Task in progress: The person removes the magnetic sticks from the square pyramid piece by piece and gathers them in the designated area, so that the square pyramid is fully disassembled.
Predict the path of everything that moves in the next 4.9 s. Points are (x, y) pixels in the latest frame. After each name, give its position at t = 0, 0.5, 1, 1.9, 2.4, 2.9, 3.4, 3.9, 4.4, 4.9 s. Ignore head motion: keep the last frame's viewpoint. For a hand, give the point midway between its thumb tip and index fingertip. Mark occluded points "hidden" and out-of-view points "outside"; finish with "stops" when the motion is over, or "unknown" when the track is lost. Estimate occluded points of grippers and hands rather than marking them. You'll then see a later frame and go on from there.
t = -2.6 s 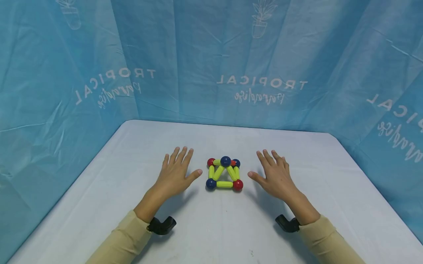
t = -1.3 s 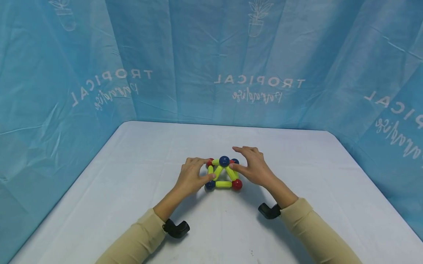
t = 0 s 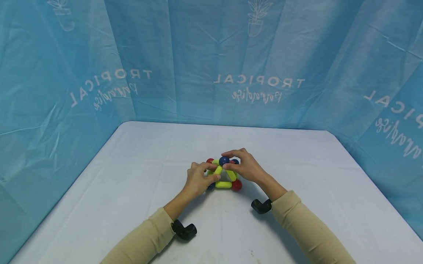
yellow-green magnetic stick: (217, 172) (217, 172) (216, 172) (215, 178) (219, 181) (227, 185) (227, 186) (227, 186) (227, 186) (231, 187)
left hand: (214, 172) (214, 172) (214, 171) (212, 178) (215, 181) (224, 185) (210, 176) (214, 170) (214, 169) (206, 170)

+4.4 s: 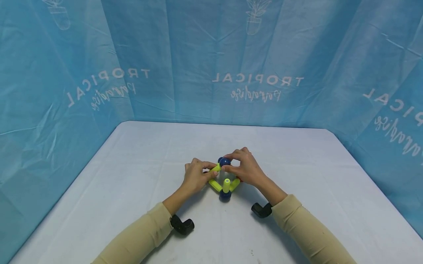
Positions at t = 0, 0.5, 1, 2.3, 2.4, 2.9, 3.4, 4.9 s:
blue magnetic ball: (225, 162) (228, 161) (229, 159) (229, 155) (229, 155) (229, 155) (233, 153) (249, 153)
red magnetic stick: hidden (222, 163) (222, 163) (221, 162) (222, 163) (221, 162) (213, 160) (203, 160)
yellow-green magnetic stick: (226, 186) (231, 187) (237, 185) (245, 185) (246, 184) (246, 184) (246, 183) (238, 181)
left hand: (214, 169) (205, 170) (205, 176) (216, 164) (218, 164) (220, 163) (211, 162) (201, 162)
right hand: (218, 163) (220, 161) (223, 159) (223, 155) (223, 155) (222, 155) (226, 152) (243, 152)

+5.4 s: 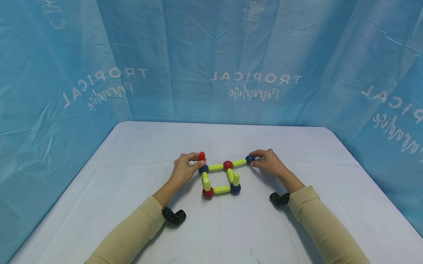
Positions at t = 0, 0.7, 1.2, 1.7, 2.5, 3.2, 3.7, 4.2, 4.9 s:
magnetic stick-and-ball frame: (219, 179) (210, 183) (203, 186) (202, 187) (201, 187) (200, 188) stops
blue magnetic ball: (250, 159) (246, 168) (242, 171) (241, 172) (240, 172) (241, 172) (244, 147) (241, 140) (241, 142)
red magnetic stick: (202, 158) (196, 162) (191, 162) (186, 162) stops
yellow-green magnetic stick: (239, 163) (234, 169) (229, 173) (229, 173) (228, 174) (227, 175) (227, 177) stops
yellow-green magnetic stick: (236, 179) (225, 185) (217, 189) (215, 190) (212, 193) stops
left hand: (200, 159) (202, 144) (221, 155) (221, 167) (222, 173) (221, 174) (220, 176) (220, 177) (220, 166)
right hand: (246, 158) (241, 166) (237, 171) (236, 171) (233, 171) (235, 170) (239, 146) (236, 140) (236, 139)

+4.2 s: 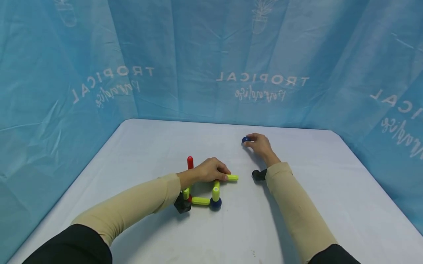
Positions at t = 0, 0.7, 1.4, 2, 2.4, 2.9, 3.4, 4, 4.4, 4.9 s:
magnetic stick-and-ball frame: (202, 189) (202, 188) (202, 188) (202, 188) (201, 188) (210, 189) (241, 198) (240, 199) stops
red magnetic stick: (190, 163) (190, 163) (190, 163) (190, 163) (190, 163) (197, 164) (213, 178) (214, 181) (213, 181) (199, 163)
yellow-green magnetic stick: (216, 194) (216, 194) (216, 194) (216, 194) (216, 194) (223, 197) (260, 205) (259, 208) stops
left hand: (225, 176) (225, 165) (191, 149) (189, 159) (190, 160) (194, 162) (206, 177) (208, 180) (208, 181) (195, 163)
right hand: (241, 140) (241, 140) (247, 145) (213, 166) (201, 172) (209, 177) (234, 183) (220, 180) (219, 181) (219, 183)

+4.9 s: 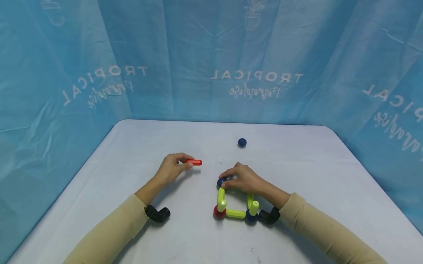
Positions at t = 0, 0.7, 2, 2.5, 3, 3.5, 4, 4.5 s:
magnetic stick-and-ball frame: (236, 200) (236, 201) (235, 201) (234, 202) (206, 202) (202, 203) stops
red magnetic stick: (194, 162) (201, 145) stops
yellow-green magnetic stick: hidden hidden (262, 188) (262, 189) (234, 187) (229, 187) (222, 161) (204, 150)
yellow-green magnetic stick: (254, 208) (254, 208) (254, 208) (252, 209) (222, 207) (218, 208) stops
left hand: (190, 162) (195, 143) (246, 182) (246, 186) (219, 184) (213, 184) stops
right hand: (216, 182) (216, 182) (259, 185) (259, 188) (232, 187) (228, 187) (220, 160) (203, 149)

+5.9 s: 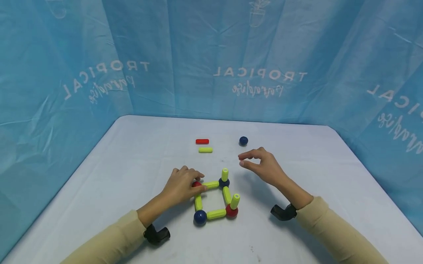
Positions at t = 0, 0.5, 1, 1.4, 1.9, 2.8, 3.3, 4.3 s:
magnetic stick-and-ball frame: (213, 199) (214, 199) (206, 200) (203, 200) (202, 201) (198, 203) (198, 203) (203, 201)
yellow-green magnetic stick: (225, 175) (225, 175) (228, 176) (230, 183) (228, 182) (214, 158) (206, 152) (205, 150)
left hand: (200, 183) (211, 185) (205, 184) (212, 181) (214, 182) (210, 183) (209, 183) (206, 180)
right hand: (234, 160) (221, 170) (225, 174) (229, 182) (226, 182) (212, 158) (205, 153) (220, 145)

